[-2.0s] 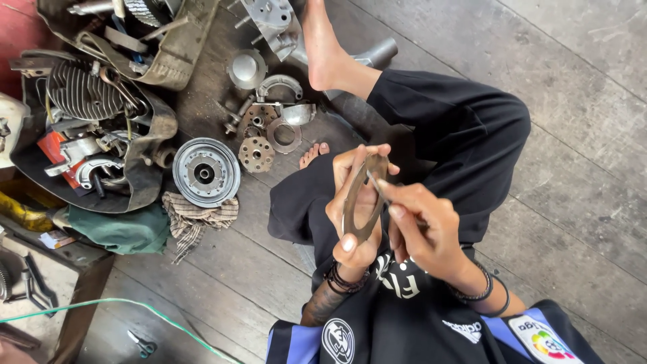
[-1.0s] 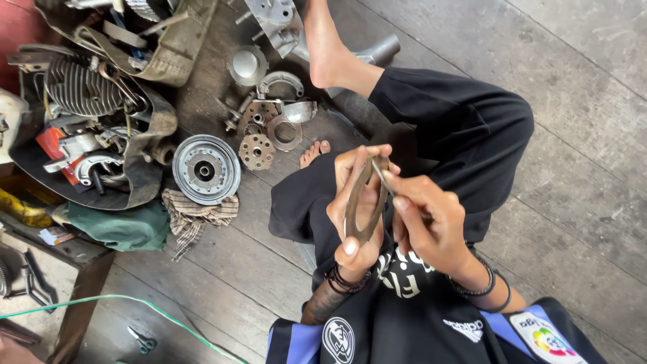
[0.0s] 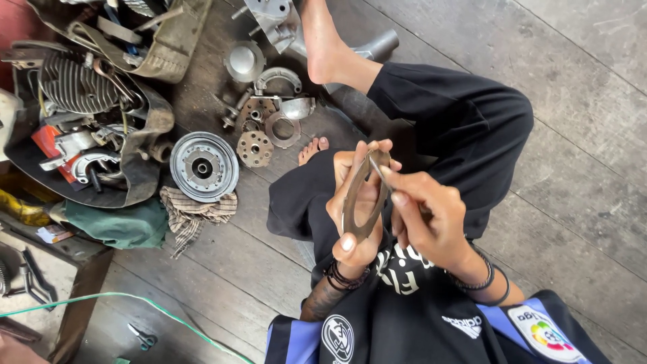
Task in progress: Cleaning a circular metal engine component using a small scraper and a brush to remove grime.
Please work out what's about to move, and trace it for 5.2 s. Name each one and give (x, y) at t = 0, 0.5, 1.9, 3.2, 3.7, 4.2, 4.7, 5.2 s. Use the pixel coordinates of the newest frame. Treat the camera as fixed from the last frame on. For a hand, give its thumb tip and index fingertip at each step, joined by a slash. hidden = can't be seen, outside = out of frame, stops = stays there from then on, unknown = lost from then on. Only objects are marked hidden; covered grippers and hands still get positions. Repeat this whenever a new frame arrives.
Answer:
rusty metal clutch plate ring: (366, 196) (366, 195) (363, 182) (365, 179) (367, 178) (371, 183) stops
small thin metal scraper: (382, 175) (379, 178) (386, 188) (362, 212) (363, 208) (371, 194) (377, 181) (372, 188)
left hand: (355, 243)/(363, 144) (355, 241)/(362, 142) (326, 204)/(364, 120) (340, 182)/(377, 120) (338, 185)/(376, 118) (341, 184)/(378, 121) (347, 188)/(378, 123) (345, 194)/(376, 125)
right hand: (399, 196)/(381, 179) (395, 199)/(377, 182) (396, 208)/(390, 183) (376, 223)/(361, 212) (382, 220)/(366, 208) (383, 215)/(368, 201) (388, 203)/(372, 188) (386, 206)/(370, 193)

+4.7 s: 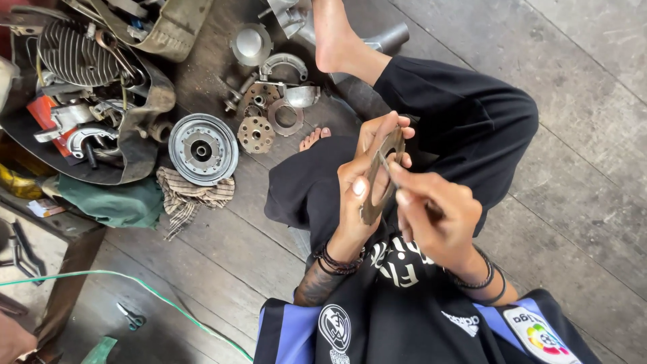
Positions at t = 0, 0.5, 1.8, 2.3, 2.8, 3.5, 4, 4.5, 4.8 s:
rusty metal clutch plate ring: (382, 176) (379, 175) (376, 174) (372, 176) (372, 176) (364, 169) (351, 162) (351, 165) (354, 168)
small thin metal scraper: (389, 172) (383, 178) (378, 183) (368, 196) (368, 195) (357, 208) (351, 216) (366, 220) (378, 223)
left hand: (359, 177)/(394, 112) (356, 183)/(392, 114) (349, 184)/(388, 113) (343, 187)/(382, 114) (340, 184)/(379, 112) (329, 167)/(366, 103) (310, 161)/(342, 91) (318, 170)/(350, 108) (325, 176)/(353, 118)
right hand: (398, 195)/(383, 179) (396, 198)/(380, 184) (391, 202)/(376, 187) (385, 210)/(370, 197) (380, 214)/(367, 201) (374, 221)/(359, 212) (370, 230)/(353, 219) (388, 244)/(371, 224) (399, 247)/(384, 227)

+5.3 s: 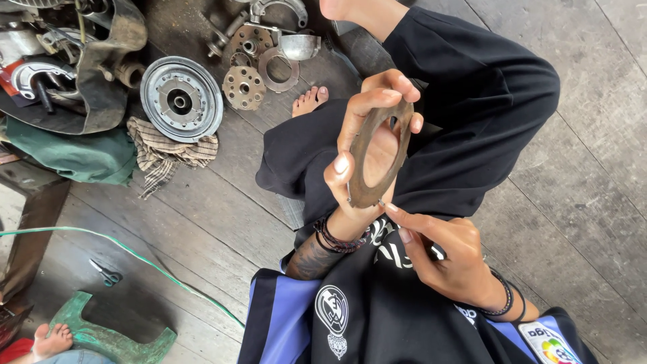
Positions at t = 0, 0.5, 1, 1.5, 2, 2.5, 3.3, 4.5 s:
left hand: (346, 153)/(399, 98) (351, 161)/(399, 100) (347, 158)/(397, 95) (344, 155)/(392, 92) (340, 153)/(389, 85) (338, 156)/(387, 91) (351, 155)/(400, 94) (367, 145)/(424, 91)

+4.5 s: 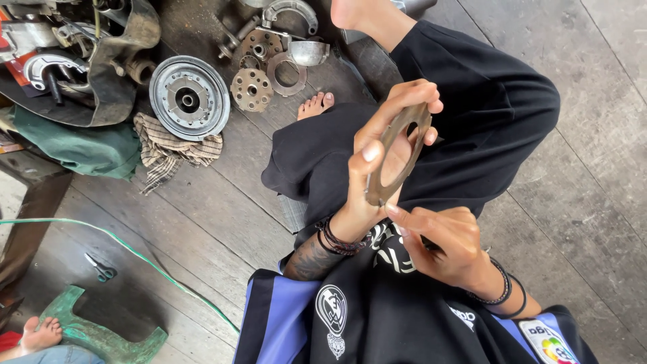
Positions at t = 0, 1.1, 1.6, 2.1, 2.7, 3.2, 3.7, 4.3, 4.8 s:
rusty metal clutch plate ring: (398, 154) (396, 156) (393, 155) (399, 155) (290, 150) (241, 179) (238, 177) (283, 163) (286, 159)
small thin metal scraper: (387, 209) (384, 209) (371, 219) (372, 219) (444, 55) (337, 86) (315, 80) stops
black-handled brush: hidden hidden hidden hidden hidden (360, 76) (360, 76) (366, 108) (386, 152)
left hand: (378, 144)/(435, 94) (370, 150)/(418, 84) (373, 150)/(416, 81) (385, 148)/(422, 80) (205, 159)/(264, 63) (164, 195)/(204, 107) (167, 196)/(202, 102) (217, 180)/(274, 86) (224, 180)/(273, 80)
right hand: (406, 220)/(391, 205) (397, 221)/(385, 205) (394, 225)/(383, 208) (401, 210)/(393, 194) (433, 84)/(439, 47) (360, 109)/(359, 94) (365, 92)/(369, 84) (374, 130)/(369, 131) (392, 179)/(393, 164)

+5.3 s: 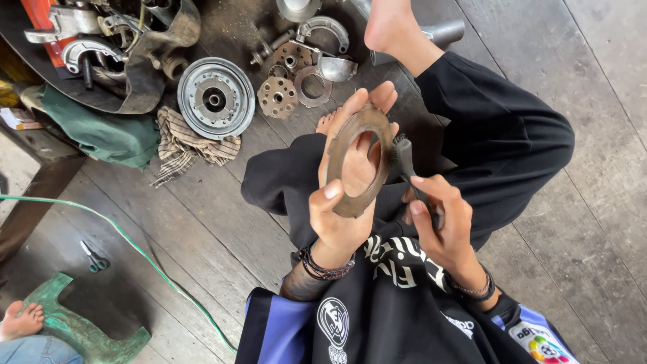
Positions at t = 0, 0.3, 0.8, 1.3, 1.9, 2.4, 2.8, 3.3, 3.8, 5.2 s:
rusty metal clutch plate ring: (360, 162) (375, 158) (378, 160) (381, 159) (385, 153) (386, 155) (395, 165) (381, 166) (345, 145) (352, 121)
black-handled brush: (412, 182) (428, 161) (425, 181) (431, 160) (404, 202) (405, 199) (430, 145) (409, 160) (464, 112) (477, 45)
left hand: (339, 187)/(364, 91) (349, 184)/(385, 91) (359, 184)/(388, 93) (356, 186)/(392, 93) (363, 149)/(391, 93) (366, 148)/(395, 92) (384, 165)/(411, 97) (344, 165)/(403, 92) (309, 150)/(356, 64) (320, 114)/(387, 31)
right hand: (415, 202)/(419, 180) (431, 175)/(437, 149) (421, 182)/(427, 174) (422, 167)/(428, 160) (397, 205)/(404, 200) (401, 201)/(406, 196) (420, 160)/(426, 151) (404, 166)/(408, 159) (466, 120)/(486, 98) (423, 88)/(443, 63)

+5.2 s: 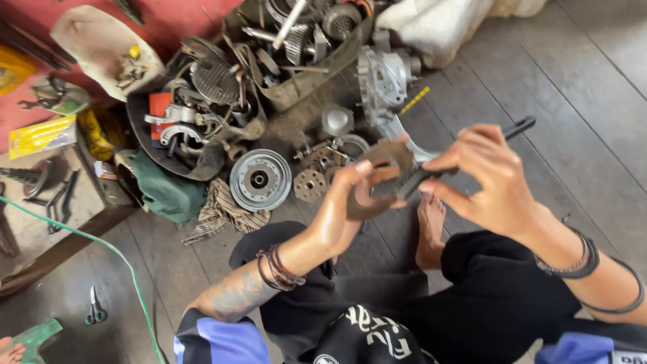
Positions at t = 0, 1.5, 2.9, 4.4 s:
rusty metal clutch plate ring: (380, 180) (416, 183) (436, 174) (428, 177)
black-handled brush: (455, 164) (448, 175) (454, 212) (461, 200)
left hand: (367, 165)/(406, 143) (408, 176)/(436, 148) (430, 192)/(457, 144) (428, 203)/(440, 146)
right hand: (423, 179)/(435, 166) (438, 179)/(444, 174) (445, 195)/(451, 192) (441, 198)/(454, 202)

